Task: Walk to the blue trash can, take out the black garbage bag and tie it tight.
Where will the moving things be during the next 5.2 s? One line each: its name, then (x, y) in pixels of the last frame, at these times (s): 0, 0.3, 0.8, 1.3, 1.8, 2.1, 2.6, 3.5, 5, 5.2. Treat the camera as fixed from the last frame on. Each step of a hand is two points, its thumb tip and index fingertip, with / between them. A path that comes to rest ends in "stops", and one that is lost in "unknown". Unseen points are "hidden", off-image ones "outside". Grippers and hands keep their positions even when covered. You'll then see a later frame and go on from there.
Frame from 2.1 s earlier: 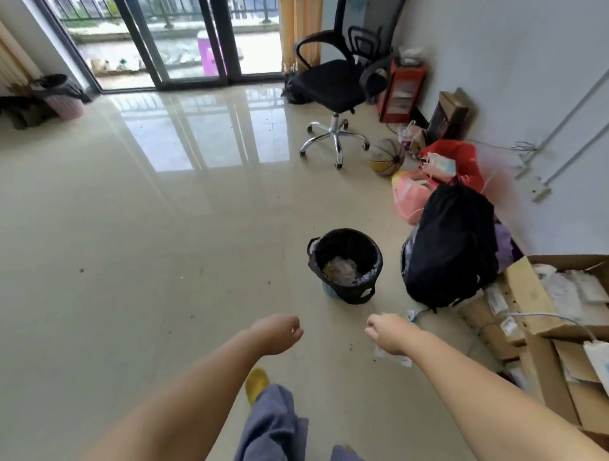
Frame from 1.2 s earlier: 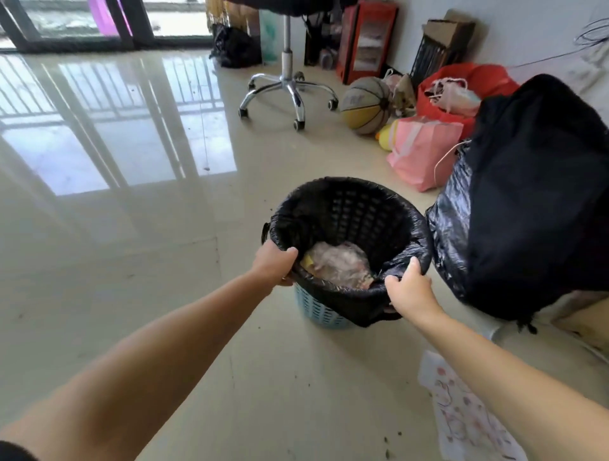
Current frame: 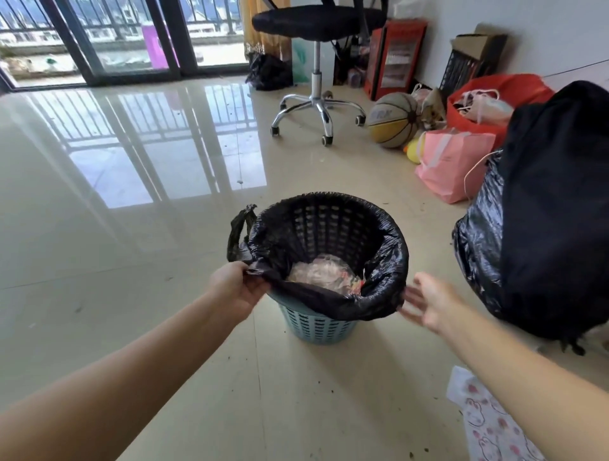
black garbage bag: (325, 257) (325, 257) (338, 250) (326, 254) (335, 273) (327, 265) (322, 183) (376, 284) (333, 333) (340, 324)
blue plastic mesh trash can: (322, 314) (322, 314) (322, 314) (322, 314) (322, 314) (322, 314) (281, 264) (235, 226) stops
left hand: (250, 273)/(257, 267) (259, 270)/(266, 267) (331, 224)/(328, 234) (307, 182)/(301, 205) (336, 228)/(355, 232) (272, 224)/(271, 210) (257, 264)/(260, 261) (259, 243)/(255, 251) (408, 199)/(405, 193) (355, 212)/(362, 208)
right hand: (410, 280)/(406, 283) (384, 301)/(390, 297) (376, 203)/(364, 203) (343, 251)/(325, 248) (329, 251)/(316, 218) (328, 230)/(330, 238) (360, 100)/(360, 91) (365, 191)/(360, 192) (326, 227)/(338, 247) (355, 200)/(349, 240)

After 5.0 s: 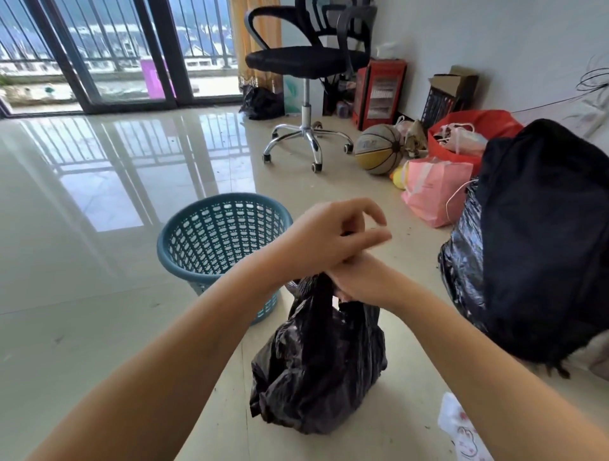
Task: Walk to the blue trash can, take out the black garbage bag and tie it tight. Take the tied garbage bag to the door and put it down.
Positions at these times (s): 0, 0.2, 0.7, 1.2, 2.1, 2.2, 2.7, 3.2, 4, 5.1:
black garbage bag: (319, 361) (326, 352) (322, 357) (324, 359) (322, 365) (321, 370) (321, 379) (326, 386) (331, 383) (345, 307)
left hand: (385, 230)/(383, 224) (338, 241)/(345, 237) (359, 296)/(361, 270) (323, 267)/(342, 285) (242, 334)/(241, 334) (227, 345)/(227, 338) (226, 322)/(234, 328) (356, 299)/(349, 271) (334, 298)/(328, 308) (343, 251)/(322, 272)
right hand: (310, 256)/(322, 275) (338, 229)/(332, 268) (341, 226)/(324, 258) (333, 268)/(333, 262) (414, 317)/(407, 324) (417, 324)/(414, 335) (408, 303)/(398, 307) (363, 285)/(362, 294) (357, 286)/(364, 294) (365, 259)/(383, 270)

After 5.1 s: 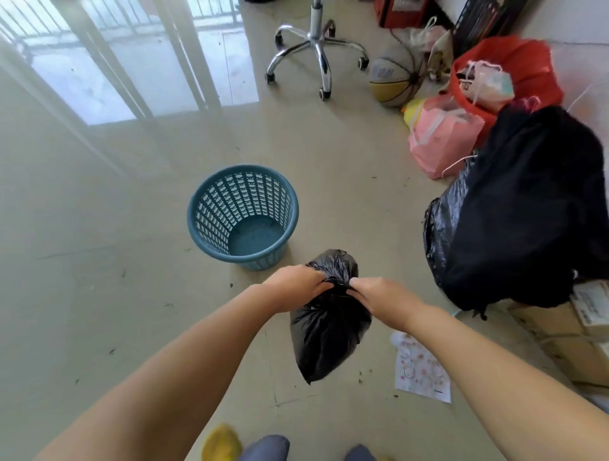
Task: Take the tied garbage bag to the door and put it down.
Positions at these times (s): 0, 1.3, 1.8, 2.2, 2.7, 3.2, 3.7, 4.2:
black garbage bag: (329, 321) (390, 325) hidden hidden hidden hidden hidden hidden
left hand: (332, 281)/(317, 288) outside/(394, 79) unknown

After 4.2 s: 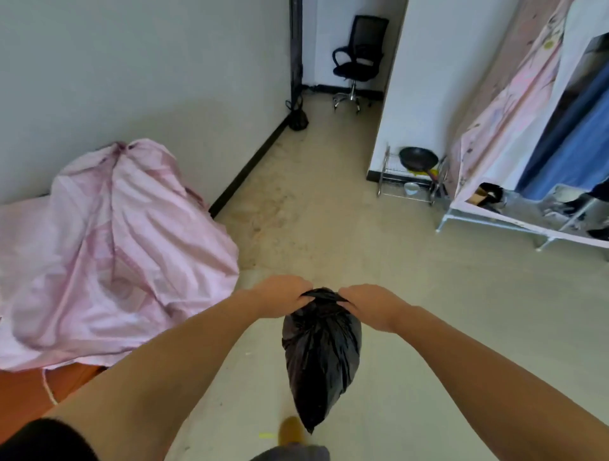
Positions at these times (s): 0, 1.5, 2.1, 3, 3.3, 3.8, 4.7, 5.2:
black garbage bag: (322, 356) (336, 117) (327, 93) (303, 76) (301, 78) (293, 105) (290, 124) (290, 124)
left hand: (312, 293)/(301, 299) (335, 92)/(332, 94) (320, 71)/(318, 75) (296, 60)/(295, 64) (295, 64)/(296, 67) (279, 90)/(280, 92) (273, 99)/(273, 100) (280, 69)/(280, 72)
right hand: (338, 298)/(343, 303) (344, 91)/(348, 93) (328, 70)/(329, 75) (303, 58)/(306, 61) (298, 61)/(300, 60) (290, 93)/(293, 94) (292, 112)/(294, 113) (295, 71)/(294, 73)

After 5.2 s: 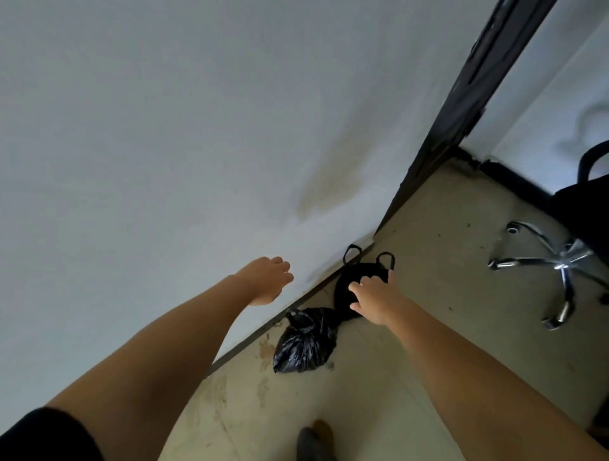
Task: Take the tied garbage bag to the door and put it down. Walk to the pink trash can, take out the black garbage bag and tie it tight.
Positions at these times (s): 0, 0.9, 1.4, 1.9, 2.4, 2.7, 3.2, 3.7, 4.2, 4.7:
left hand: (281, 281)/(288, 275) (121, 384)/(138, 354) outside unknown
right hand: (352, 299)/(353, 286) (243, 331)/(240, 310) outside unknown

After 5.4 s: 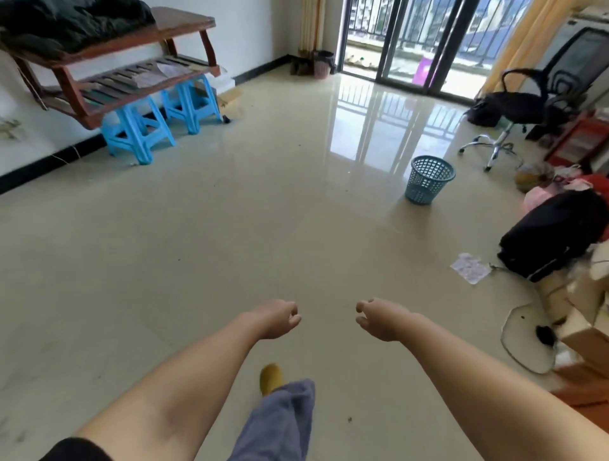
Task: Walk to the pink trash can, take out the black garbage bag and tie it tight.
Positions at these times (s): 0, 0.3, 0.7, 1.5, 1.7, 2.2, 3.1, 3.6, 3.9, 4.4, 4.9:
left hand: (300, 313)/(294, 314) (287, 213)/(282, 219) (309, 156)/(303, 163) (324, 77)/(321, 84) (322, 63)/(319, 69) (327, 42)/(324, 48) (311, 20)/(309, 25) (314, 13)/(312, 17) (316, 15)/(314, 19) (319, 32)/(318, 34) (317, 57)/(318, 59)
right hand: (357, 314)/(360, 306) (333, 218)/(335, 218) (342, 160)/(345, 164) (344, 82)/(345, 87) (342, 66)/(344, 71) (343, 46)/(344, 51) (324, 22)/(325, 27) (326, 14)/(327, 18) (327, 17)/(328, 21) (327, 35)/(329, 40) (326, 57)/(324, 63)

